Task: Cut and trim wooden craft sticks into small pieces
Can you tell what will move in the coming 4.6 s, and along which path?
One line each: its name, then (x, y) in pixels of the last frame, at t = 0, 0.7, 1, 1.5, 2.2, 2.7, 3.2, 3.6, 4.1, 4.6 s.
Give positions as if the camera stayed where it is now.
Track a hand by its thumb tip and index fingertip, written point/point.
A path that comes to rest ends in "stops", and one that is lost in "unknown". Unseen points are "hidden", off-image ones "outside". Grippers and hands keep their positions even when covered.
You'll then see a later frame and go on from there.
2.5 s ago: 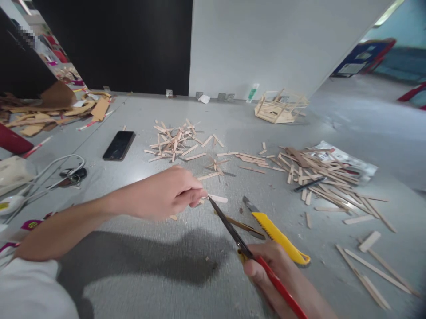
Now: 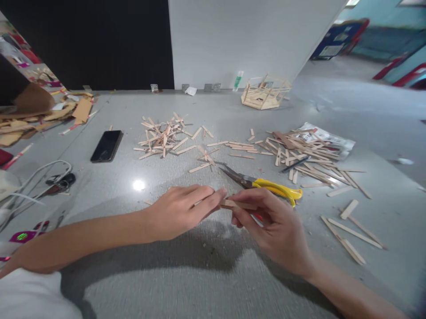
wooden craft stick: (226, 203) (216, 179) (216, 176) (217, 176) (204, 198) stops
slim brass-colored craft knife: hidden (225, 205) (228, 192) (244, 176) (218, 201) hidden hidden hidden hidden hidden
left hand: (211, 204)/(226, 193) (211, 190)/(208, 189) (213, 190)/(204, 198) (213, 187)/(208, 199) (199, 195)/(187, 204) stops
right hand: (234, 209)/(232, 203) (233, 199)/(230, 196) (236, 197)/(232, 203) (247, 189)/(243, 185) (234, 207)/(216, 196) (223, 204)/(211, 196) (220, 203)/(211, 196) (221, 204)/(212, 199) (222, 202)/(213, 198) (227, 206)/(213, 196)

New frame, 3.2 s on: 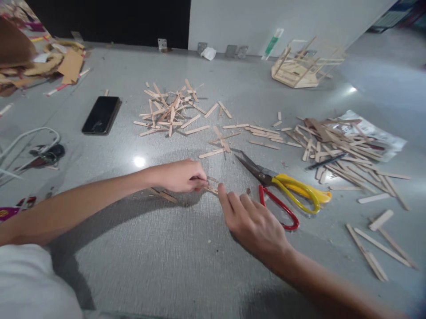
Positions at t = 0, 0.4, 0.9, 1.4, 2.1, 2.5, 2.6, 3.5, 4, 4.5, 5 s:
wooden craft stick: (212, 190) (212, 189) (212, 189) (212, 189) (214, 194) (215, 192) (216, 192) (221, 188) stops
right hand: (233, 198)/(222, 188) (234, 199)/(223, 191) (236, 197)/(223, 189) (241, 202)/(224, 188) (235, 198)/(221, 197) (235, 200)/(223, 192) (235, 200)/(222, 192) (231, 190)/(232, 207) (245, 198)/(231, 197) (229, 193)/(233, 213) (231, 192)/(230, 208)

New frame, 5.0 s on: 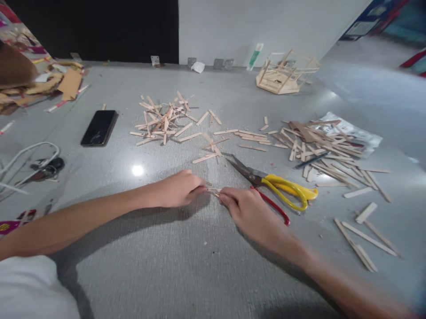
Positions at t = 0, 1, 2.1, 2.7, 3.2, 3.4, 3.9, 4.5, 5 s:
wooden craft stick: (213, 191) (235, 203) (231, 205) (227, 209) (222, 204) (224, 202) (220, 160) (213, 194) (207, 194)
slim brass-colored craft knife: hidden (270, 203) (263, 203) (259, 209) (266, 205) (265, 203) (246, 180) (229, 189) hidden
left hand: (209, 189)/(194, 199) (227, 201)/(238, 204) (224, 205)/(225, 210) (207, 209)/(211, 213) (219, 187)/(213, 199) (223, 194)/(220, 208) (211, 167)/(212, 173) (206, 191)/(196, 202) (204, 192)/(193, 202)
right hand: (223, 194)/(224, 210) (247, 192)/(248, 200) (239, 193)/(241, 203) (234, 203)/(235, 211) (240, 197)/(243, 207) (240, 195)/(242, 205) (244, 187)/(236, 177) (240, 196)/(226, 194) (227, 200)/(216, 193)

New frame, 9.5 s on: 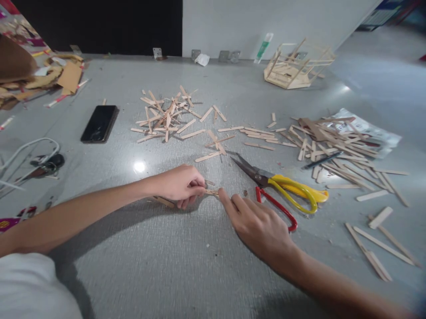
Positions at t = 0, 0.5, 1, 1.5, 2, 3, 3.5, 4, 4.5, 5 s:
wooden craft stick: (211, 192) (211, 192) (211, 192) (212, 192) (213, 185) (244, 193) (211, 192) stops
left hand: (208, 193)/(197, 201) (209, 194)/(196, 202) (207, 193)/(194, 202) (211, 194)/(197, 202) (210, 190)/(201, 197) (233, 200)/(225, 208) (209, 193)/(195, 201) stops
right hand: (237, 202)/(223, 192) (236, 201)/(223, 192) (235, 201)/(223, 195) (239, 201)/(219, 191) (243, 198)/(226, 181) (258, 193)/(262, 183) (234, 200)/(218, 187) (230, 200)/(219, 189) (234, 201)/(224, 191) (231, 199)/(220, 190)

